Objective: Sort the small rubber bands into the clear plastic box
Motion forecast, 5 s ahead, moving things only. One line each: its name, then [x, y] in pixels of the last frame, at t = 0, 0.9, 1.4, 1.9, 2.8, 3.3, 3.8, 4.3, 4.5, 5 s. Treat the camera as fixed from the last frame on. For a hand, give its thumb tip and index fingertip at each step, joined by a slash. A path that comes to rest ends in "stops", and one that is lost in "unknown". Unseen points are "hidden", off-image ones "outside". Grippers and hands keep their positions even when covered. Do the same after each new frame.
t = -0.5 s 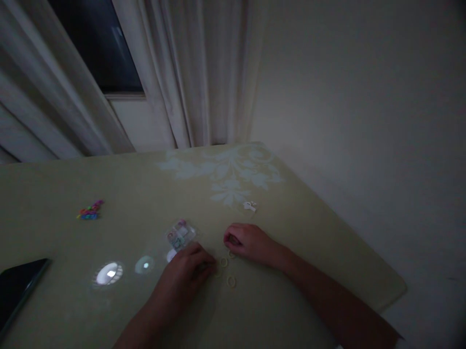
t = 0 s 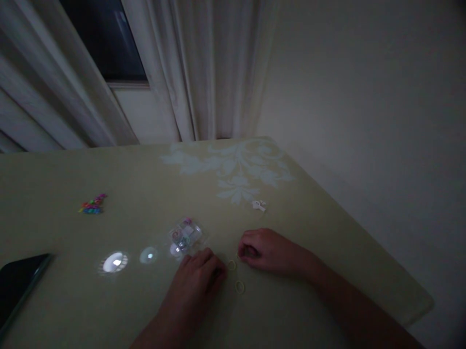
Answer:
small bunch of yellow rubber bands: hidden hidden hidden [223, 274] [216, 273] [220, 269] [223, 276] [221, 279] [222, 276] [222, 259]
small yellow rubber band: [232, 265] hidden hidden [232, 265] [230, 261] [231, 262] [230, 262] [229, 261] [230, 262] [227, 255]
small yellow rubber band: [240, 287] hidden hidden [223, 275] hidden hidden hidden hidden hidden hidden
left hand: [218, 270]/[223, 275] [242, 294]/[248, 302] [226, 283]/[236, 295] [217, 268]/[223, 274] [213, 267]/[223, 276] [216, 269]/[232, 270] [217, 273]/[227, 278] [216, 276]/[222, 277] [217, 273]/[223, 279] [216, 262]/[228, 253]
right hand: [246, 259]/[243, 258] [239, 275]/[235, 277] [240, 283]/[240, 275] [241, 276]/[238, 269] [239, 270]/[237, 264] [239, 270]/[236, 266] [238, 271]/[236, 266] [238, 270]/[235, 265] [238, 271]/[235, 266] [226, 259]/[230, 262]

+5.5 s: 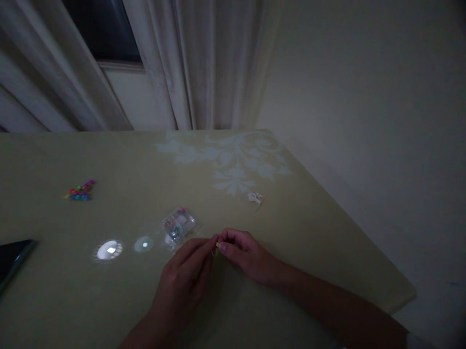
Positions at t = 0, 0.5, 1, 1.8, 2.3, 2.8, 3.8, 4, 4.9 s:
small bunch of yellow rubber bands: [217, 246] [213, 246] [192, 232] [205, 242] [205, 240] [198, 234] [179, 228] [179, 224] [192, 218]
left hand: [208, 255]/[222, 239] [207, 251]/[217, 241] [192, 237]/[194, 231] [202, 241]/[211, 235] [202, 240]/[207, 235] [195, 236]/[198, 232] [183, 228]/[183, 222] [183, 226]/[180, 223] [185, 232]/[176, 206]
right hand: [217, 245]/[216, 251] [214, 247]/[217, 248] outside/[230, 336] [253, 290]/[251, 290] [251, 284]/[250, 283] [205, 241]/[206, 238] [177, 231]/[186, 227] [172, 239]/[182, 223] [189, 224]/[192, 221]

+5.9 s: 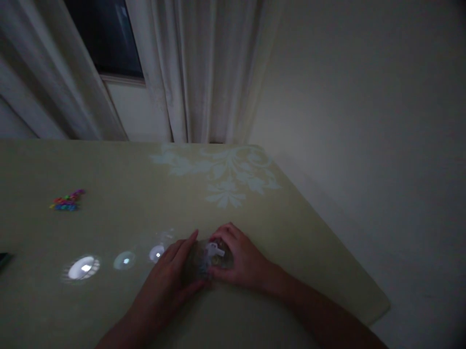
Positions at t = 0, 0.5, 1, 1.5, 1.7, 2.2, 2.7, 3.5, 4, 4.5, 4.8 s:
clear plastic compartment box: [207, 259] [209, 264] [212, 266] [214, 263] [213, 264] [226, 243] [270, 203] stops
clear lid with white sticker: [216, 251] [214, 256] [213, 259] [216, 255] [215, 257] [226, 237] [272, 199] stops
bunch of multicolored rubber bands: [208, 263] [211, 267] [213, 269] [213, 268] [213, 269] [224, 246] [270, 204] stops
left hand: [198, 273]/[198, 234] [201, 277]/[201, 241] [201, 283]/[205, 246] [201, 281]/[212, 256] [200, 280]/[210, 258] [200, 271]/[210, 244] [207, 261]/[217, 249] [202, 256]/[213, 250] [204, 255]/[213, 249] stops
right hand: [208, 275]/[211, 242] [212, 283]/[209, 248] [221, 286]/[208, 258] [221, 282]/[210, 265] [220, 282]/[209, 266] [229, 251]/[221, 237] [232, 219]/[224, 203] [188, 242]/[178, 246] [192, 238]/[178, 246] [189, 234]/[178, 244] [188, 231]/[178, 244]

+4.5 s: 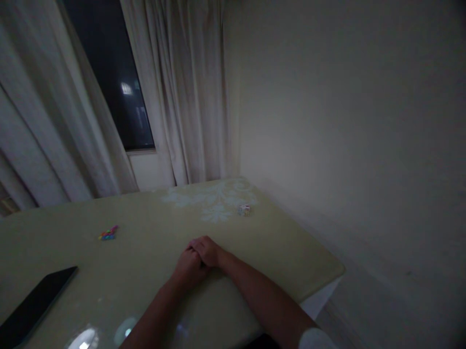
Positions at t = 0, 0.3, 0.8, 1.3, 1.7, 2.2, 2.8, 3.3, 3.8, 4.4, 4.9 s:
clear plastic compartment box: [244, 210] [244, 210] [244, 210] [244, 210] [244, 210] [244, 210] [192, 243] [193, 247] [192, 248] [191, 246] [184, 240]
clear lid with white sticker: [245, 207] [245, 207] [245, 207] [245, 207] [245, 207] [245, 207] [193, 240] [194, 243] [194, 243] [195, 239] [226, 219]
bunch of multicolored rubber bands: [244, 211] [244, 211] [244, 211] [244, 211] [244, 211] [223, 225] [193, 245] [192, 250] [191, 250] [191, 248] [184, 241]
left hand: [205, 262]/[210, 261] [205, 261]/[210, 259] [205, 262]/[210, 259] [204, 262]/[209, 257] [205, 262]/[210, 258] [209, 252]/[204, 264] [199, 252]/[193, 230] [194, 259]/[190, 237] [193, 259]/[188, 239] [193, 254]/[187, 235] [189, 247]/[183, 229]
right hand: [190, 244]/[183, 255] [189, 243]/[183, 255] [190, 242]/[182, 255] [190, 242]/[182, 254] [190, 241]/[182, 254] [223, 216]/[222, 211] [202, 239]/[201, 226] [197, 257]/[193, 236] [196, 258]/[193, 236] [197, 252]/[196, 232] [222, 227]/[224, 217]

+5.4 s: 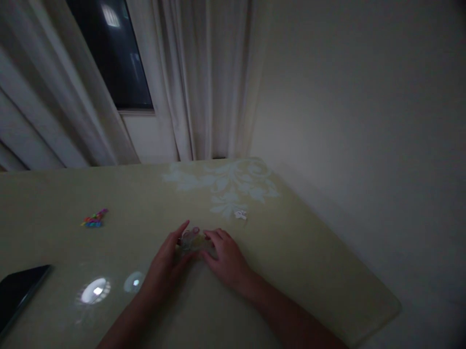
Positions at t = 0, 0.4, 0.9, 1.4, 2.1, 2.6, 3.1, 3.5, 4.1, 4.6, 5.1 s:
clear plastic compartment box: [192, 239] [189, 241] [194, 247] [180, 231] [179, 239] [184, 241] [185, 234] stops
bunch of multicolored rubber bands: [191, 240] [189, 243] [197, 252] [199, 256] [203, 259] [207, 261] [211, 265] [207, 266] [208, 261] [206, 267] [205, 265]
right hand: [201, 250]/[200, 232] [194, 269]/[195, 237] [198, 271]/[200, 248] [190, 276]/[194, 244] [200, 271]/[194, 267] [202, 283]/[197, 256] [212, 279]/[203, 260] [207, 270]/[203, 260] [207, 265]/[204, 257] [209, 279]/[203, 263] [205, 272]/[202, 266]

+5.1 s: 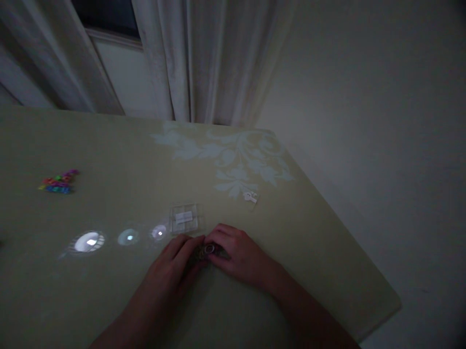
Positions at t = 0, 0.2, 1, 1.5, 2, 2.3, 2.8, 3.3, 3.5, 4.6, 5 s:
bunch of multicolored rubber bands: [207, 251] [207, 253] [206, 253] [203, 253] [201, 250] [203, 252] [202, 252] [196, 244] [203, 244] [201, 247] [207, 246]
left hand: [202, 257]/[206, 242] [203, 260]/[206, 239] [198, 256]/[205, 241] [194, 254]/[203, 247] [187, 253]/[201, 242] [184, 255]/[195, 243] [197, 255]/[202, 249] [188, 246]/[199, 236] [188, 245]/[198, 236] [195, 249]/[200, 252] [193, 250]/[200, 243]
right hand: [206, 257]/[203, 251] [207, 255]/[203, 247] [207, 264]/[200, 254] [206, 256]/[202, 255] [212, 247]/[201, 245] [214, 256]/[203, 241] [202, 255]/[197, 253] [203, 243]/[195, 244] [207, 238]/[198, 236] [202, 250]/[198, 250] [215, 240]/[200, 239]

